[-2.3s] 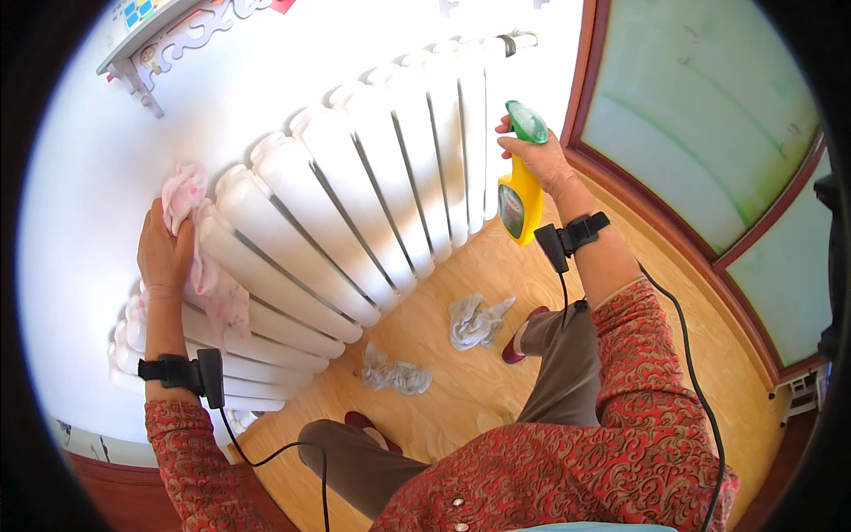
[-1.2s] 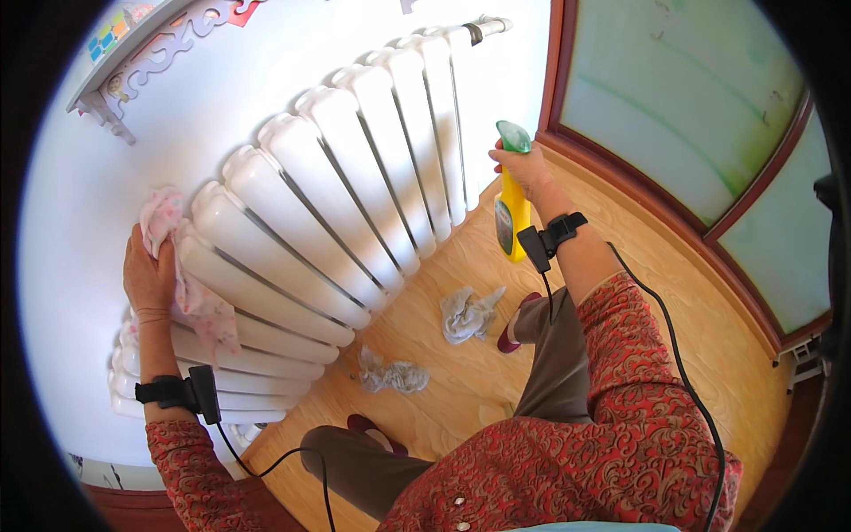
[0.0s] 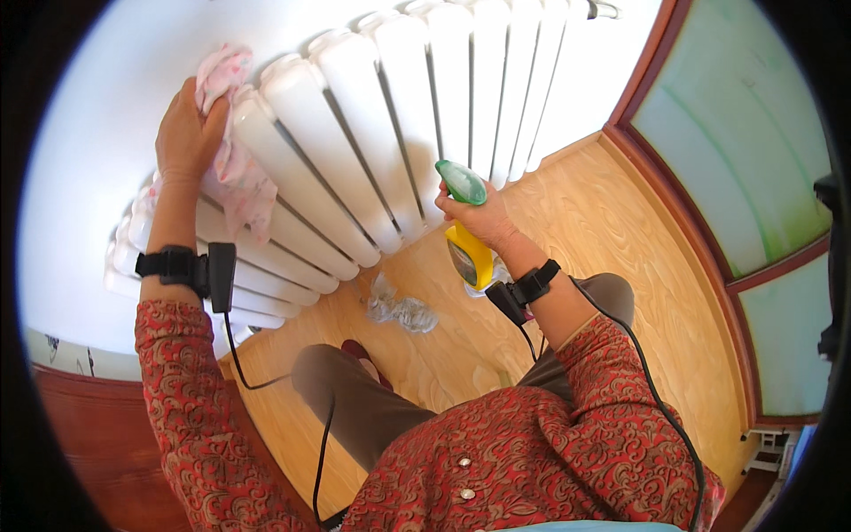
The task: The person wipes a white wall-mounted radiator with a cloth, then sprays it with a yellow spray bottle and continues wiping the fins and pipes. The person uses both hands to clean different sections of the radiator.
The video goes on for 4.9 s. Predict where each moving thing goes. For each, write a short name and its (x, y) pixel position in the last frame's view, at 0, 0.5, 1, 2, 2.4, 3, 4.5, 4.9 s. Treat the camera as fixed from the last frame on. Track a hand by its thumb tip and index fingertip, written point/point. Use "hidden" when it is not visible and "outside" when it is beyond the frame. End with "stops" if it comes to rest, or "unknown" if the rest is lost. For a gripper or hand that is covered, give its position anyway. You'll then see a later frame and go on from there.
yellow spray bottle with green nozzle: (467, 235) (441, 189) (414, 170) (420, 262) (424, 277) (424, 286) (484, 228) (504, 236)
pink patterned cloth: (234, 146) (238, 145) (239, 145) (234, 161) (236, 168) (236, 164) (212, 155) (204, 153)
left hand: (221, 95)/(206, 89) (225, 93)/(208, 90) (226, 93)/(206, 89) (213, 86)/(191, 72) (215, 87)/(201, 73) (215, 81)/(200, 71) (203, 89)/(186, 88) (196, 93)/(184, 87)
right hand: (440, 198)/(441, 185) (420, 144)/(424, 132) (378, 131)/(382, 115) (397, 228)/(399, 215) (395, 248)/(394, 231) (393, 258)/(395, 248) (466, 194)/(470, 185) (492, 198)/(497, 192)

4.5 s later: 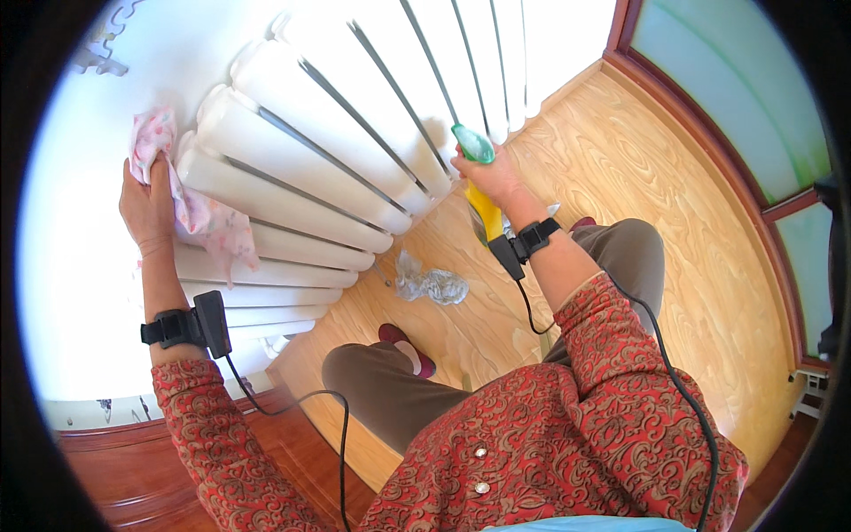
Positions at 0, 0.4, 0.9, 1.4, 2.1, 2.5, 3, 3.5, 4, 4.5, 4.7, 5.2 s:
yellow spray bottle with green nozzle: (481, 193) (513, 193) (546, 171) (570, 99) (344, 304) (292, 320) (250, 334) (275, 353) (260, 358) (275, 365) (237, 373) (296, 355)
pink patterned cloth: (190, 202) (182, 202) (179, 204) (183, 208) (307, 351) (305, 361) stops
left hand: (158, 152)/(147, 153) (155, 156)/(145, 153) (153, 163)/(143, 152) (147, 164)/(138, 146) (265, 358)/(263, 349) (282, 360)/(282, 353) (286, 356)/(284, 352) (286, 356)/(283, 352) (287, 360)/(283, 356) (285, 360)/(284, 357) (287, 358)/(285, 356) (282, 363)/(279, 359)
right hand: (454, 161)/(457, 150) (486, 157)/(491, 150) (524, 130)/(529, 127) (541, 55)/(548, 46) (345, 240)/(348, 223) (297, 246)/(292, 225) (248, 261)/(247, 240) (277, 283)/(277, 269) (254, 290)/(252, 272) (270, 308)/(265, 287) (232, 316)/(225, 296) (300, 313)/(298, 292)

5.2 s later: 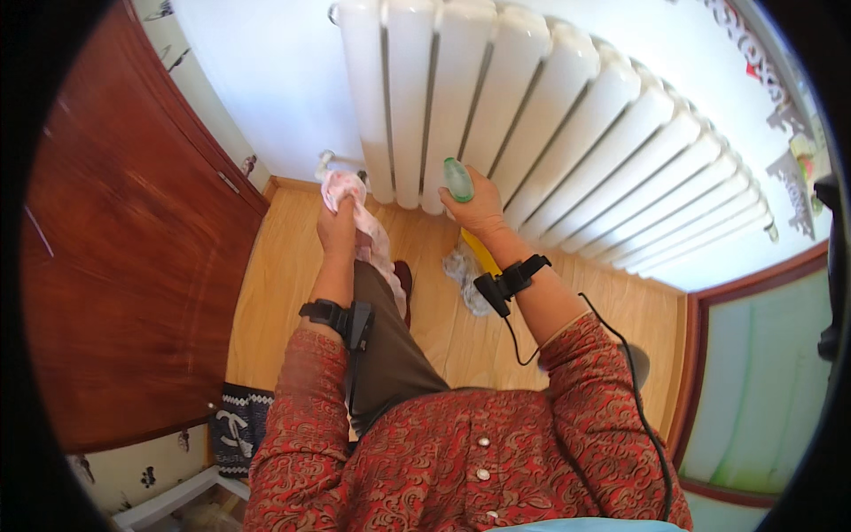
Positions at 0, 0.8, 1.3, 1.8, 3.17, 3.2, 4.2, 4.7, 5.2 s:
yellow spray bottle with green nozzle: (469, 223) (521, 302) (522, 283) (524, 268) (526, 276) stops
pink patterned cloth: (362, 221) (434, 220) (464, 226) (469, 227) (503, 225) (508, 225) (488, 26) (476, 28) (466, 35)
white cloth: (536, 318) (536, 318) (536, 318) (536, 318) (588, 283) (594, 282) (642, 290) (694, 252) (710, 233)
left hand: (348, 195)/(341, 188) (436, 207)/(433, 203) (466, 218)/(465, 207) (472, 219)/(470, 207) (503, 219)/(504, 202) (507, 217)/(509, 200) outside outside outside
right hand: (440, 191)/(455, 178) (514, 294)/(533, 289) (508, 292)/(521, 283) (511, 278)/(523, 268) (632, 302)/(627, 290) (641, 299)/(637, 285) (672, 314)/(669, 292) (707, 238)/(722, 243) (730, 215)/(737, 227)

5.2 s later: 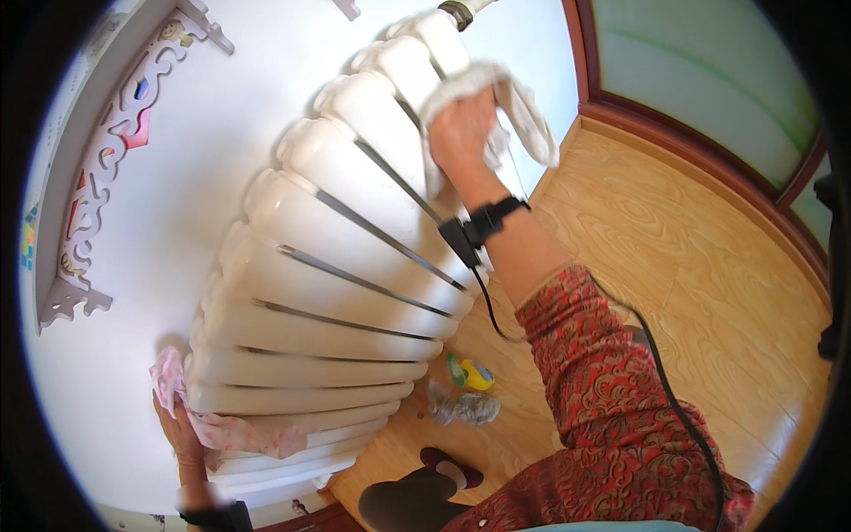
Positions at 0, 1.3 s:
pink patterned cloth: (213, 422) (207, 446)
white cloth: (487, 113) (513, 179)
left hand: (170, 395)/(159, 379) (158, 407)/(156, 397)
right hand: (445, 99)/(471, 79) (508, 161)/(508, 150)

